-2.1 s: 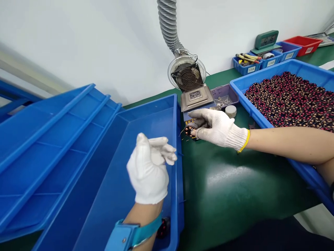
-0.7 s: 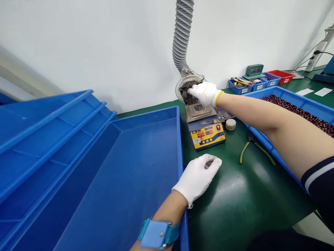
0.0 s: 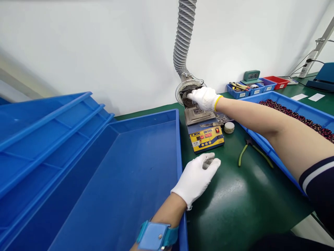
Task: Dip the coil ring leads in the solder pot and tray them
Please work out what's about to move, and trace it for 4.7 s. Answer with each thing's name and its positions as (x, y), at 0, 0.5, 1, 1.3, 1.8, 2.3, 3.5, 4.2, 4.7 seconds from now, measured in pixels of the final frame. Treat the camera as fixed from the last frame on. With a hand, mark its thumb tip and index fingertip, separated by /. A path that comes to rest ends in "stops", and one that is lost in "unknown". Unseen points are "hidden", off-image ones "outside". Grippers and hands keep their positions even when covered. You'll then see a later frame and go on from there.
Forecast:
black coil ring with copper windings: (189, 96) (188, 141) (198, 136) (203, 102) (203, 103) (203, 100) hidden hidden hidden
black coil ring with red windings: (179, 241) (179, 241) (179, 241) (179, 241) (179, 241) (179, 241) (179, 241) (179, 241) outside
left hand: (220, 159)/(216, 155) (194, 144)/(188, 139) (201, 146)/(195, 141) (206, 146)/(201, 143) (207, 149)/(204, 148) (207, 149)/(203, 147) (211, 148)/(198, 148) (193, 145)/(186, 142) outside/(172, 247)
right hand: (199, 103)/(191, 98) (188, 146)/(184, 134) (196, 134)/(198, 135) (202, 106)/(202, 105) (203, 105)/(205, 103) (202, 101)/(205, 103) (236, 108)/(238, 104) unknown

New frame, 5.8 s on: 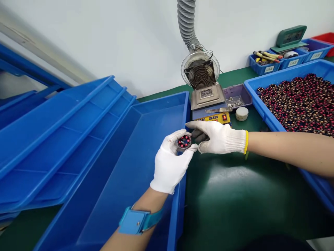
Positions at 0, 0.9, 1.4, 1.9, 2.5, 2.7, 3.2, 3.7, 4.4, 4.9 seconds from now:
black coil ring with red windings: (184, 142) (185, 147) (187, 142) (186, 144) (188, 140) (191, 132) (200, 71) (201, 77) (180, 139) (194, 125)
left hand: (197, 145)/(185, 131) (196, 148)/(190, 130) (161, 139)/(173, 147) (148, 139)/(161, 145) (183, 141)/(188, 151) (196, 143)/(198, 156) (223, 165)/(221, 164) (223, 168)/(221, 161) (190, 139)/(188, 132) (196, 140)/(195, 134)
right hand: (198, 148)/(184, 126) (197, 147)/(188, 130) (196, 143)/(190, 126) (196, 144)/(189, 128) (196, 140)/(190, 124) (202, 127)/(194, 112) (208, 80)/(203, 72) (208, 85)/(204, 79) (190, 143)/(185, 126) (198, 120)/(194, 117)

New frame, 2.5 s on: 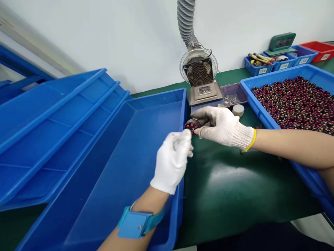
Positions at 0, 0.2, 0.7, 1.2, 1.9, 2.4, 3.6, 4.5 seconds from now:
black coil ring with red windings: (190, 128) (193, 122) (199, 69) (201, 74) (189, 126) (197, 116) (210, 79) (222, 54)
left hand: (183, 132)/(187, 143) (195, 135)/(197, 148) (220, 157)/(217, 157) (220, 159)/(218, 155) (189, 132)/(186, 126) (195, 133)/(194, 128) (205, 140)/(202, 136) (208, 143)/(202, 137)
right hand: (195, 132)/(189, 118) (201, 121)/(193, 106) (206, 78)/(201, 71) (206, 82)/(202, 77) (189, 136)/(184, 121) (196, 115)/(192, 112) (206, 84)/(208, 84) (222, 51)/(224, 56)

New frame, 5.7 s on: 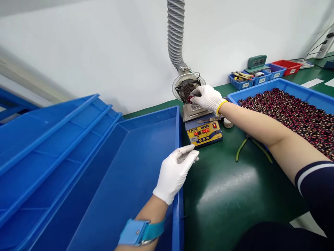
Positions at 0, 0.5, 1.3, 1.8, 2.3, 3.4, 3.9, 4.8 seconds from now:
black coil ring with red windings: (192, 99) (198, 101) (222, 75) hidden hidden hidden hidden hidden
right hand: (190, 100)/(191, 97) (198, 101)/(198, 98) (222, 73)/(222, 79) (233, 101)/(232, 97) unknown

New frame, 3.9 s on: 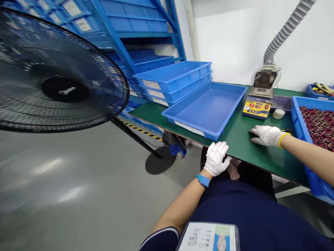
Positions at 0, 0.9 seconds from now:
left hand: (230, 156)/(229, 146) (219, 151)/(214, 149)

